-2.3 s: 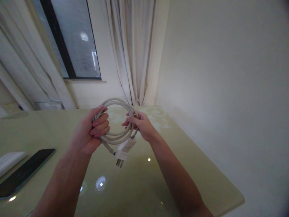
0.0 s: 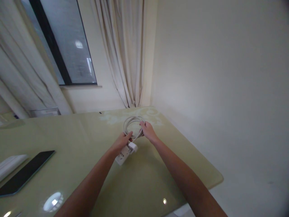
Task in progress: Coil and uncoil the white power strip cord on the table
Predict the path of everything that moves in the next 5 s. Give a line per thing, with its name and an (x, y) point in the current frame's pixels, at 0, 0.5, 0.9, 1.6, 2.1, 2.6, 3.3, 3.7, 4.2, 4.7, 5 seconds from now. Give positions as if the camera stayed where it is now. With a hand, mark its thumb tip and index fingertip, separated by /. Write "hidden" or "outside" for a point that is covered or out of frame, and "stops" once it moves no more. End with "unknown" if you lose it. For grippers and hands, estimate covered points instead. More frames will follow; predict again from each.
white power strip with cord: (130, 141) (147, 134) (148, 130) (150, 130) (150, 130) (150, 130) (148, 130) (141, 133) (126, 141) stops
right hand: (140, 121)/(140, 126) (158, 123)/(157, 126) (160, 121)/(160, 122) (115, 146)/(122, 151) (121, 144)/(125, 153) (154, 124)/(152, 123) (147, 128)/(149, 131) (140, 132)/(142, 135) (121, 152)/(125, 151) stops

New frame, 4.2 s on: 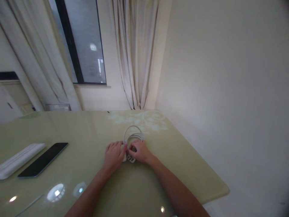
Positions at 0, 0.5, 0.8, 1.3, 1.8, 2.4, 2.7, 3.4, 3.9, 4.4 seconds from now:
white power strip with cord: (131, 142) (131, 141) (132, 142) (131, 141) (128, 148) (127, 156) (129, 159) (132, 135) (135, 123) (116, 123)
left hand: (124, 145)/(124, 145) (126, 145)/(125, 149) (126, 145)/(125, 149) (126, 145)/(125, 148) (126, 143)/(123, 146) (130, 149)/(129, 150) (132, 152)/(133, 146) (128, 112)/(129, 121) (104, 103)/(102, 110) (86, 106)/(86, 106)
right hand: (126, 151)/(130, 151) (127, 151)/(131, 152) (127, 152)/(131, 151) (126, 153)/(131, 152) (126, 153)/(129, 150) (135, 139)/(135, 137) (137, 141)/(142, 131) (145, 118)/(142, 119) (146, 105)/(143, 108) (141, 113)/(145, 112)

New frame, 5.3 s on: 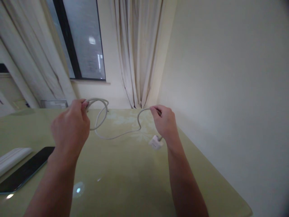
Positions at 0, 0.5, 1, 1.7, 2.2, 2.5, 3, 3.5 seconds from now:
white power strip with cord: (120, 134) (122, 126) (134, 132) (133, 132) (137, 136) (123, 131) (127, 128) (127, 125)
left hand: (85, 104)/(86, 103) (89, 101)/(92, 102) (118, 119)/(108, 132) (123, 123)/(118, 131) unknown
right hand: (150, 108)/(147, 110) (166, 99)/(165, 95) (156, 100)/(153, 95) (148, 108)/(149, 94) (159, 95)/(152, 104) (148, 101)/(143, 109) (138, 103)/(135, 119) (141, 106)/(129, 120)

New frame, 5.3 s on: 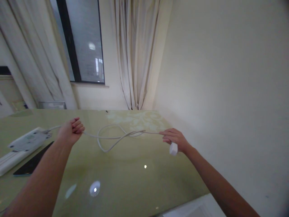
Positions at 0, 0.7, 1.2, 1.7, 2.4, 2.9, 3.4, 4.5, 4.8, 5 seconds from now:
white power strip with cord: (106, 138) (118, 125) (121, 146) (130, 145) (125, 143) (127, 142) (131, 137) (124, 131) (122, 138) (119, 138)
right hand: (161, 140)/(162, 141) (196, 119)/(192, 118) (169, 103)/(172, 106) (130, 96)/(131, 98) (118, 118)/(118, 110) (120, 122)/(121, 114) (131, 109)/(132, 104) (129, 111)/(129, 114) (129, 114)/(125, 116) (123, 127)/(116, 124)

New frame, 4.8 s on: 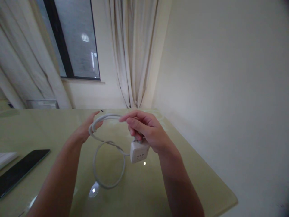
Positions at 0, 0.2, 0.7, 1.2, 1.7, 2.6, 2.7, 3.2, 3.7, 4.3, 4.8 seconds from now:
white power strip with cord: (117, 148) (114, 148) (122, 130) (139, 123) (110, 155) (146, 158) (147, 159) (141, 155) (124, 136) (125, 140) (127, 138)
left hand: (107, 123)/(104, 115) (110, 119)/(106, 113) (73, 101)/(67, 104) (69, 98)/(68, 96) (96, 101)/(99, 97) (140, 120)/(145, 116) (140, 121)/(145, 117) (139, 129)/(125, 131) (124, 118)/(113, 123) (133, 130)/(128, 133) (128, 118)/(122, 123)
right hand: (126, 120)/(119, 123) (117, 139)/(108, 135) (155, 127)/(155, 130) (175, 113)/(175, 116) (131, 109)/(130, 112) (152, 110)/(137, 114) (152, 112)/(137, 113) (121, 123)/(126, 116) (134, 114)/(133, 113) (130, 117)/(133, 113) (130, 121)/(127, 106)

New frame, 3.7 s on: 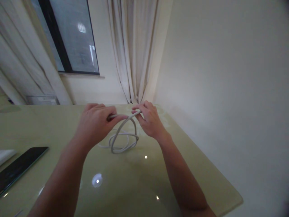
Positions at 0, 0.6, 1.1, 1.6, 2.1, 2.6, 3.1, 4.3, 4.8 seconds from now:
white power strip with cord: (123, 134) (124, 138) (126, 136) (123, 140) (123, 139) (120, 140) (120, 140) (124, 147) (117, 140)
left hand: (123, 115)/(112, 120) (133, 128)/(128, 130) (127, 116)/(121, 120) (125, 115)/(116, 123) (123, 115)/(114, 122) (123, 115)/(114, 123) (126, 116)/(119, 123) (131, 130)/(130, 115) (115, 107)/(112, 121)
right hand: (134, 110)/(133, 110) (129, 114)/(133, 109) (129, 118)/(126, 102) (129, 116)/(120, 114) (128, 116)/(114, 108) (126, 122)/(119, 123) (123, 119)/(120, 120) (127, 121)/(128, 121) (128, 119)/(123, 120)

